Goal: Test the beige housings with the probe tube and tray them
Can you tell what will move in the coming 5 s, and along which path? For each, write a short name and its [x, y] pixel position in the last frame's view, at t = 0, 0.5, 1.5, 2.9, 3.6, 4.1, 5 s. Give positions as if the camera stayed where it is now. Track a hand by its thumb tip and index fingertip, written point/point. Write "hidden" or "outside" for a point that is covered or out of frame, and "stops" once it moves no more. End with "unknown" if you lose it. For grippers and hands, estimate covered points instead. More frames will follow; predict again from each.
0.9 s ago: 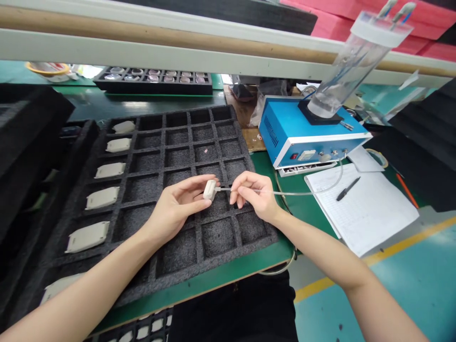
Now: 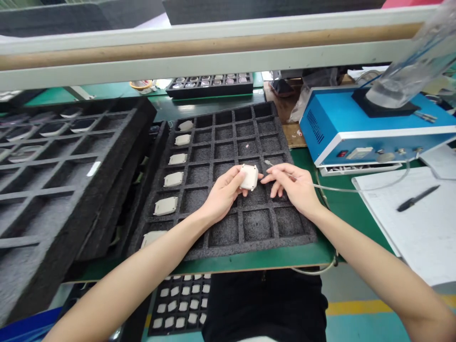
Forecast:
beige square housing: [249, 177] [257, 185] [253, 195] stops
beige square housing: [174, 179] [174, 179] [174, 179] [257, 168] [259, 172] [216, 151] [174, 177]
clear probe tube: [342, 190] [342, 187] [359, 181] [358, 201] [350, 201] [354, 205] [359, 207]
left hand: [249, 172]/[254, 171] [261, 188]/[258, 179] [242, 193]/[245, 179] [261, 168]/[262, 163] [262, 174]/[264, 167] [214, 150]/[213, 141] [249, 194]/[249, 191]
right hand: [272, 168]/[267, 175] [264, 184]/[264, 185] [281, 164]/[282, 167] [263, 167]/[269, 176] [266, 175]/[269, 180] [268, 171]/[271, 172] [267, 170]/[269, 173]

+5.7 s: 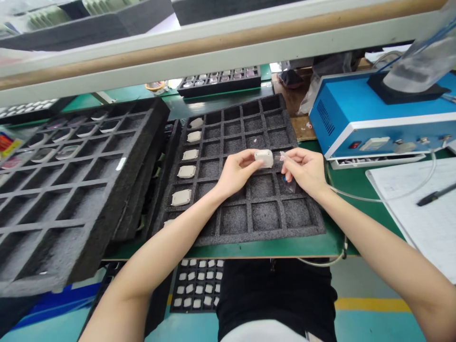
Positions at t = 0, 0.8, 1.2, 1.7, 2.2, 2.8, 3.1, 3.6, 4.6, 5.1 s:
beige square housing: [264, 159] [267, 163] [267, 163] [265, 169] [266, 167] [255, 161] [260, 160] [266, 160] stops
clear probe tube: [370, 200] [360, 198] [360, 198] [358, 198] [362, 195] [395, 220] [367, 184] [337, 184] [354, 185] [357, 187]
left hand: [266, 162]/[266, 156] [269, 165]/[270, 157] [270, 166]/[270, 159] [267, 170]/[272, 167] [268, 167]/[270, 167] [255, 152]/[267, 152] [261, 156]/[267, 142] [268, 163]/[272, 148] [269, 165]/[272, 151] [271, 166]/[272, 153]
right hand: [279, 160]/[282, 162] [275, 164]/[283, 166] [276, 167]/[284, 169] [271, 170]/[278, 172] [272, 169]/[277, 167] [326, 185]/[327, 181] [300, 148]/[299, 150] [286, 164]/[287, 169] [289, 168]/[286, 168] [287, 169]/[285, 169]

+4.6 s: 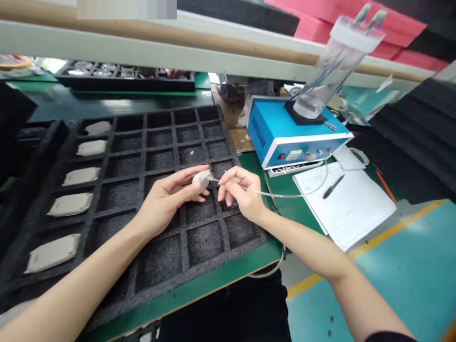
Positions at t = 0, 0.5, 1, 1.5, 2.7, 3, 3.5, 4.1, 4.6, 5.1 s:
clear probe tube: [281, 196] [284, 197] [285, 197] [283, 199] [284, 200] [283, 201] [283, 199] [280, 198] [286, 213] [288, 214]
left hand: [203, 185]/[207, 168] [204, 186]/[208, 170] [205, 187]/[208, 170] [204, 188]/[208, 171] [202, 188]/[209, 172] [203, 189]/[210, 172] [203, 187]/[208, 171] [198, 179]/[206, 169] [202, 185]/[204, 179] [209, 192]/[209, 180]
right hand: [225, 185]/[222, 186] [224, 188]/[222, 187] [224, 188]/[221, 189] [224, 189]/[223, 190] [225, 187]/[224, 190] [225, 188]/[224, 191] [226, 189]/[223, 190] [216, 193]/[215, 180] [204, 187]/[212, 191] [206, 191]/[217, 196]

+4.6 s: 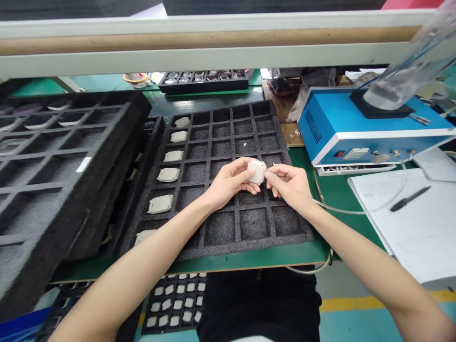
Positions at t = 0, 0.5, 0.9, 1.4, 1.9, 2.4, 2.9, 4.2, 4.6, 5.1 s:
beige square housing: [256, 172] [261, 175] [234, 153] [222, 161] stops
beige square housing: [168, 175] [168, 175] [168, 175] [172, 176] [174, 152] [262, 165] [261, 168] [254, 167] [254, 162] [251, 160]
clear probe tube: [346, 212] [348, 213] [348, 213] [350, 215] [355, 214] [355, 221] [354, 221] [455, 295] [399, 283] [348, 188]
left hand: [260, 171]/[259, 166] [265, 178]/[263, 168] [236, 153]/[236, 147] [170, 175]/[178, 173] [183, 149]/[181, 147] [265, 163]/[266, 157] [264, 164]/[267, 160] [252, 159]/[264, 153] [254, 157]/[261, 153] [253, 158]/[257, 148]
right hand: [262, 173]/[264, 178] [261, 177]/[268, 184] [272, 171]/[272, 175] [266, 175]/[267, 178] [264, 175]/[266, 180] [276, 174]/[277, 179] [272, 176]/[275, 180] [366, 252]/[370, 267] [378, 281]/[363, 296] [290, 163]/[284, 164]

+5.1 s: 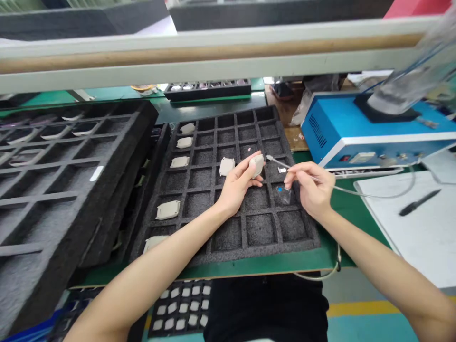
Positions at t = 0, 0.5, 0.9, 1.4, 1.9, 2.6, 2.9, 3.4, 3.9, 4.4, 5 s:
beige square housing: [256, 165] [259, 164] [261, 165] [261, 165] [262, 165] [270, 172] stops
clear probe tube: [356, 194] [326, 186] [323, 185] [321, 185] [320, 184] [359, 201] [357, 202] [349, 199] [348, 198] [354, 199] [352, 198]
left hand: [259, 163]/[262, 153] [260, 165]/[266, 153] [261, 166]/[267, 156] [261, 167]/[268, 157] [261, 168]/[269, 158] [274, 179]/[278, 164] stops
right hand: [296, 169]/[290, 169] [292, 173]/[288, 176] [291, 174]/[287, 176] [294, 175]/[287, 174] [293, 176]/[289, 175] [287, 175]/[285, 176] stops

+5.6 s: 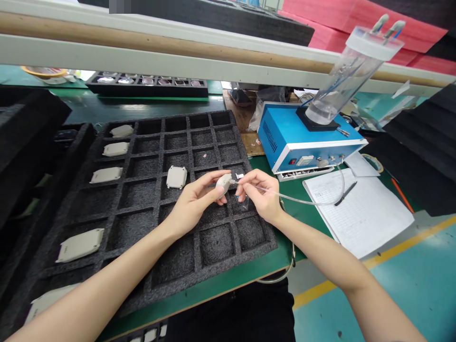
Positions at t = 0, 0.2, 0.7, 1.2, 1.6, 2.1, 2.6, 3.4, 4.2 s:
beige square housing: [224, 183] [224, 183] [224, 183] [224, 183] [224, 183] [221, 185] [176, 181] [184, 174] [77, 180]
clear probe tube: [298, 200] [298, 200] [298, 200] [298, 201] [297, 201] [302, 202] [311, 221] [312, 210] [306, 204]
left hand: [226, 188]/[232, 174] [227, 189]/[232, 175] [227, 189]/[232, 174] [228, 189]/[232, 174] [227, 188]/[232, 175] [223, 182]/[229, 177] [175, 173]/[182, 174] [178, 165]/[191, 161] [62, 187]/[64, 172]
right hand: [242, 184]/[240, 186] [241, 184]/[241, 186] [242, 184]/[241, 187] [242, 184]/[241, 186] [242, 184]/[241, 186] [237, 194]/[236, 182] [234, 198]/[234, 178] [244, 186]/[242, 187] [236, 180]/[238, 178]

